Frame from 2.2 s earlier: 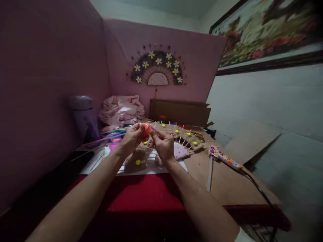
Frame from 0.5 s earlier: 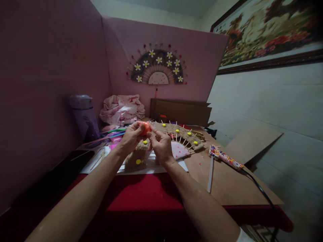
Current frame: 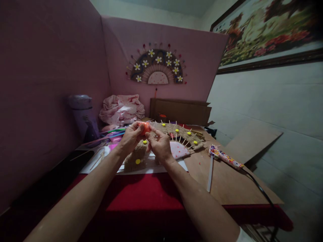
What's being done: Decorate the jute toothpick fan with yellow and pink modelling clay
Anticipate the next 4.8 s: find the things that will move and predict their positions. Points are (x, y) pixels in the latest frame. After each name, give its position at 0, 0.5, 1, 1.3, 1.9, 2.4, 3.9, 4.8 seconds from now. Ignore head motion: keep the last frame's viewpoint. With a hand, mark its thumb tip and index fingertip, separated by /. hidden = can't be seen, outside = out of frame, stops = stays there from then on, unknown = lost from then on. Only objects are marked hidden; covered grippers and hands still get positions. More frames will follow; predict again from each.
orange-pink clay in clear plastic bag: (146, 127) (145, 128) (146, 129) (146, 129) (143, 131) (142, 132) (143, 133) (138, 132)
right hand: (145, 132)/(147, 125) (145, 132)/(145, 125) (144, 134)/(145, 125) (144, 134)/(144, 126) (143, 135)/(143, 127) (143, 135)/(141, 128) (150, 129)/(151, 137) (160, 123)/(161, 125)

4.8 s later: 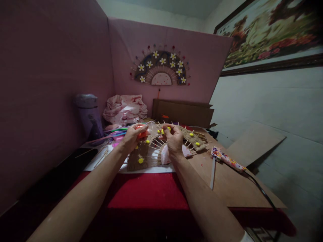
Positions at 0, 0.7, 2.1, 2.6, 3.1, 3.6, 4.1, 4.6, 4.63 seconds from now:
yellow clay in clear plastic bag: (163, 132) (168, 138) hidden (168, 135) (168, 138) (167, 136) (169, 138) (167, 136) (166, 137)
right hand: (164, 123)/(165, 126) (168, 120)/(165, 131) (176, 118)/(172, 138) (168, 120)/(168, 129) (166, 121)/(166, 127) (169, 120)/(165, 127) (171, 119)/(168, 128) (167, 120)/(165, 127) (165, 121)/(164, 127)

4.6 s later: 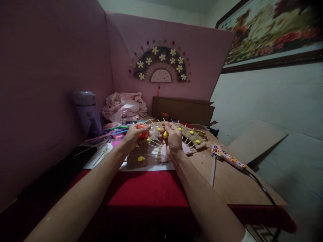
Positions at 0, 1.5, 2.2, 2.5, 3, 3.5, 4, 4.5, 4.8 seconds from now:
orange-pink clay in clear plastic bag: (143, 131) (148, 135) (142, 129) (135, 126) (137, 126) stops
yellow clay in clear plastic bag: (165, 135) hidden (165, 130) (169, 133) (162, 130) (160, 126) (159, 127) (158, 129) (157, 131)
left hand: (154, 127)/(148, 129) (159, 133)/(152, 134) (152, 123)/(145, 126) (144, 117)/(137, 121) (146, 118)/(140, 123) stops
right hand: (165, 118)/(164, 125) (160, 121)/(158, 131) (167, 122)/(167, 122) (170, 119)/(169, 129) (164, 120)/(161, 124) (158, 123)/(159, 122) (160, 126)/(159, 125) (157, 128)/(157, 127) (155, 129)/(155, 128)

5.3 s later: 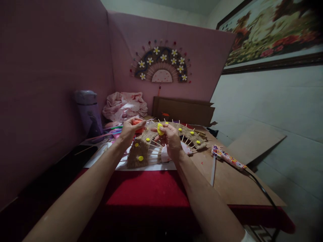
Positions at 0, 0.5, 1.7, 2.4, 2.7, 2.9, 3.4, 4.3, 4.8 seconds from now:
yellow clay in clear plastic bag: (160, 129) (156, 132) (154, 132) (150, 133) (150, 133) (150, 133) (150, 131) (149, 130) (149, 135)
right hand: (159, 127)/(160, 127) (155, 128)/(156, 130) (151, 131)/(153, 131) (150, 136)/(154, 133) (152, 134)/(155, 133) (150, 136)/(153, 134) (150, 133)/(155, 132) (149, 131)/(153, 131) (150, 132)/(152, 133)

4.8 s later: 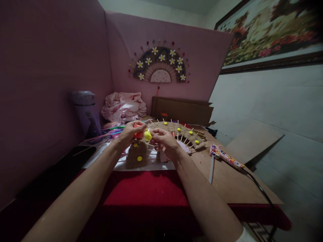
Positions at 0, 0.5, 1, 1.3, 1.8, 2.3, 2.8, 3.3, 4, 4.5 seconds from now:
orange-pink clay in clear plastic bag: (139, 132) (152, 124) (162, 120) (160, 120) (161, 122) (163, 123) hidden hidden hidden hidden
yellow clay in clear plastic bag: (147, 135) (158, 128) (155, 127) (153, 129) (153, 128) (157, 127) stops
left hand: (150, 127)/(144, 128) (151, 123)/(145, 126) (160, 130)/(154, 128) (159, 133)/(153, 128) (154, 131)/(152, 128) (155, 132)/(152, 129) (159, 132)/(152, 129) (154, 130)/(154, 130) (151, 130)/(151, 132) (150, 130)/(149, 133)
right hand: (149, 132)/(151, 133) (160, 125)/(159, 129) (159, 129)/(158, 132) (158, 130)/(157, 132) (156, 132)/(156, 134) (159, 126)/(160, 130) (159, 124)/(159, 128) (160, 124)/(160, 129) (159, 126)/(159, 131) (153, 127)/(160, 130)

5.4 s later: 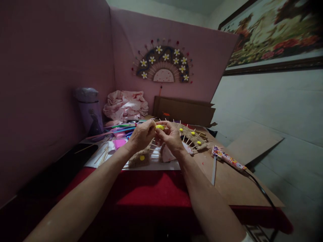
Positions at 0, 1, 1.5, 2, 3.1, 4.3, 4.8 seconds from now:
right hand: (155, 128)/(157, 125) (154, 129)/(155, 124) (156, 128)/(156, 128) (155, 132)/(155, 124) (157, 127)/(158, 129) (156, 128)/(159, 130) (157, 129)/(159, 132)

